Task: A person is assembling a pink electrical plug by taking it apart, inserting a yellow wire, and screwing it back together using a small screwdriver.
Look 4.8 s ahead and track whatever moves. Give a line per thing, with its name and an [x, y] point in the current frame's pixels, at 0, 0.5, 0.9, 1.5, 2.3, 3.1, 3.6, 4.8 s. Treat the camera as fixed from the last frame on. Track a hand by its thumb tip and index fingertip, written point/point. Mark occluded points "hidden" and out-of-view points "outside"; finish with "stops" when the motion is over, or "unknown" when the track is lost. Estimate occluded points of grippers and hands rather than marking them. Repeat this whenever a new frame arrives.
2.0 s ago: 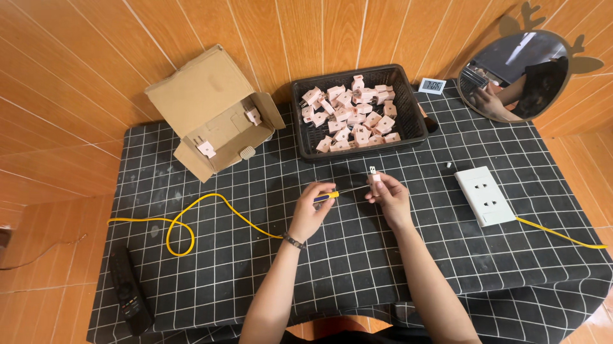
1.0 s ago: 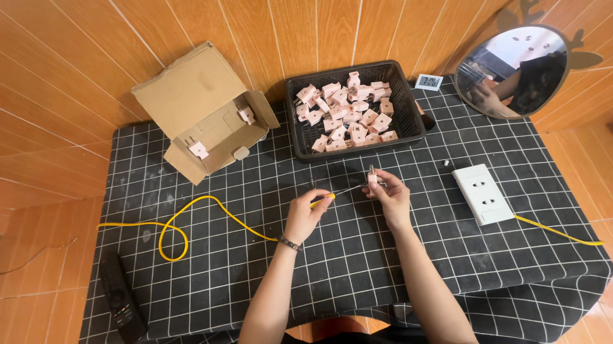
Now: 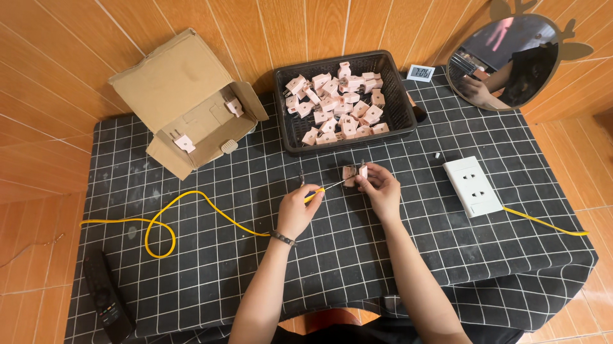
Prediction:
pink plug shell half: [364, 172] [380, 175] [379, 179] hidden hidden hidden hidden hidden
right hand: [357, 176]/[366, 164] [375, 173]/[380, 165] [374, 172]/[377, 171] [356, 183]/[354, 169] [350, 182]/[352, 177] [372, 171]/[371, 165] stops

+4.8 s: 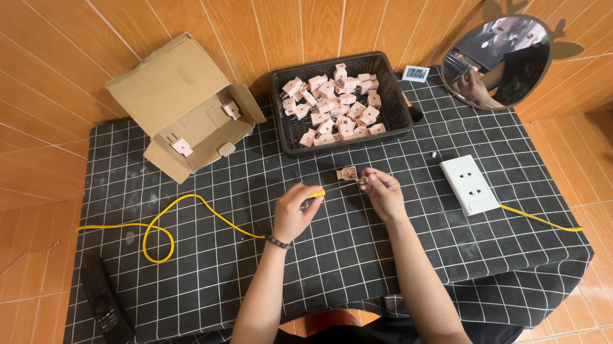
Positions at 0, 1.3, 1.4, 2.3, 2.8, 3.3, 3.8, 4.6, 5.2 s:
metal plug prong: [362, 180] [360, 179] [360, 179] [359, 179] [357, 179] [358, 180] [359, 179] [356, 181] [344, 187]
left hand: [321, 196]/[322, 189] [314, 194]/[319, 188] [316, 195]/[320, 187] [315, 196]/[320, 186] [311, 192]/[315, 188] [313, 192]/[317, 191] [319, 200]/[314, 202] [320, 196]/[328, 185] [333, 200]/[340, 193]
right hand: [370, 175]/[367, 167] [364, 178]/[361, 173] [363, 179]/[361, 175] [361, 179]/[361, 178] [359, 180]/[358, 178] [360, 180]/[359, 178] [361, 177]/[362, 175] [360, 180]/[360, 178] [346, 189]/[347, 184]

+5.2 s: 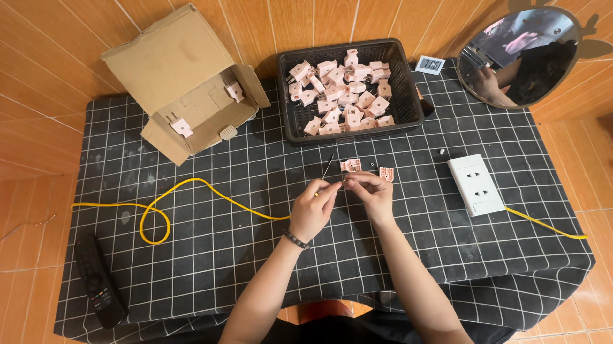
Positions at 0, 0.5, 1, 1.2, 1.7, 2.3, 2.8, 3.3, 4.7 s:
metal plug prong: [346, 179] [342, 183] [338, 189] [337, 188] [333, 191] [332, 191] [337, 186] stops
left hand: [334, 192]/[341, 185] [333, 190]/[336, 187] [333, 192]/[333, 191] [335, 192]/[335, 193] [329, 196]/[331, 196] [328, 195]/[328, 194] [327, 190]/[327, 188] [328, 192]/[328, 194] [329, 193]/[330, 194]
right hand: [348, 182]/[349, 176] [341, 187]/[344, 182] [338, 191]/[337, 190] [338, 190]/[337, 190] [335, 195]/[333, 197] [334, 194]/[334, 194] [339, 185]/[341, 183] [335, 192]/[337, 189] [341, 190]/[342, 188]

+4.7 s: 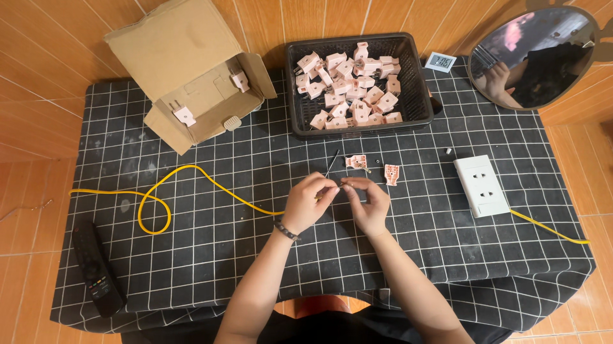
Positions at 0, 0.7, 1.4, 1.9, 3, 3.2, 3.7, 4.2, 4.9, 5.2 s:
yellow-handled screwdriver: [329, 168] [329, 168] [304, 170] [302, 184] [304, 182] [302, 183] [304, 186] [296, 179] [299, 180] [301, 183]
metal plug prong: [343, 183] [342, 183] [352, 175] [351, 176] [347, 176] stops
left hand: [334, 188]/[335, 189] [334, 185]/[330, 177] [296, 168]/[300, 165] [299, 177]/[299, 181] [299, 178]/[303, 172] [294, 175]/[296, 166] [296, 187]/[307, 170] [294, 176]/[294, 172] [298, 172]/[296, 173] [298, 177]/[296, 178]
right hand: [346, 185]/[348, 183] [344, 180]/[345, 179] [356, 175]/[356, 170] [354, 175]/[355, 170] [348, 176]/[350, 173] [345, 176]/[348, 173] [342, 178]/[346, 175] [347, 176]/[349, 173] [345, 177]/[347, 175] [342, 179]/[344, 176]

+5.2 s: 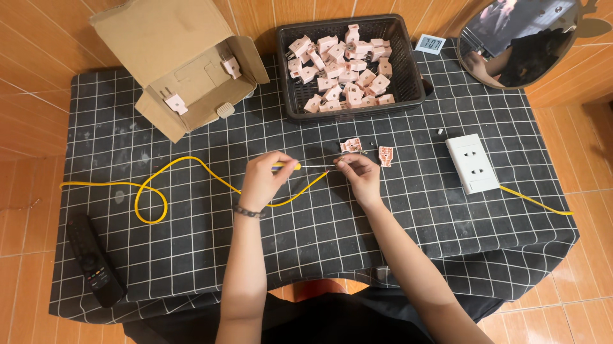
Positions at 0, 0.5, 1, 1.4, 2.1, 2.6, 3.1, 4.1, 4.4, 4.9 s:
yellow-handled screwdriver: [298, 166] [298, 168] [299, 169] [304, 169] [303, 151] [291, 159] [291, 159] [291, 159] [296, 152] [301, 154]
metal plug prong: [339, 161] [340, 161] [340, 160] [343, 164] [338, 161] [343, 156] [341, 159] [331, 152] stops
metal plug prong: hidden hidden hidden hidden hidden [365, 153] [363, 153] [338, 171] [352, 155] [361, 152]
left hand: [295, 160]/[293, 162] [298, 167]/[301, 164] [297, 165]/[298, 164] [303, 171]/[307, 166] [299, 159]/[301, 153] [323, 180]/[324, 173] [325, 181]/[327, 174] [334, 175]/[338, 173] [295, 171]/[306, 150] [287, 155]/[296, 144]
right hand: [338, 161]/[340, 159] [339, 161]/[341, 157] [341, 160]/[343, 158] [341, 158]/[341, 157] [341, 161]/[340, 161] [375, 148]/[377, 142] [361, 158]/[366, 154] [338, 173]/[336, 167] [363, 153]/[357, 148] [368, 149]/[365, 142]

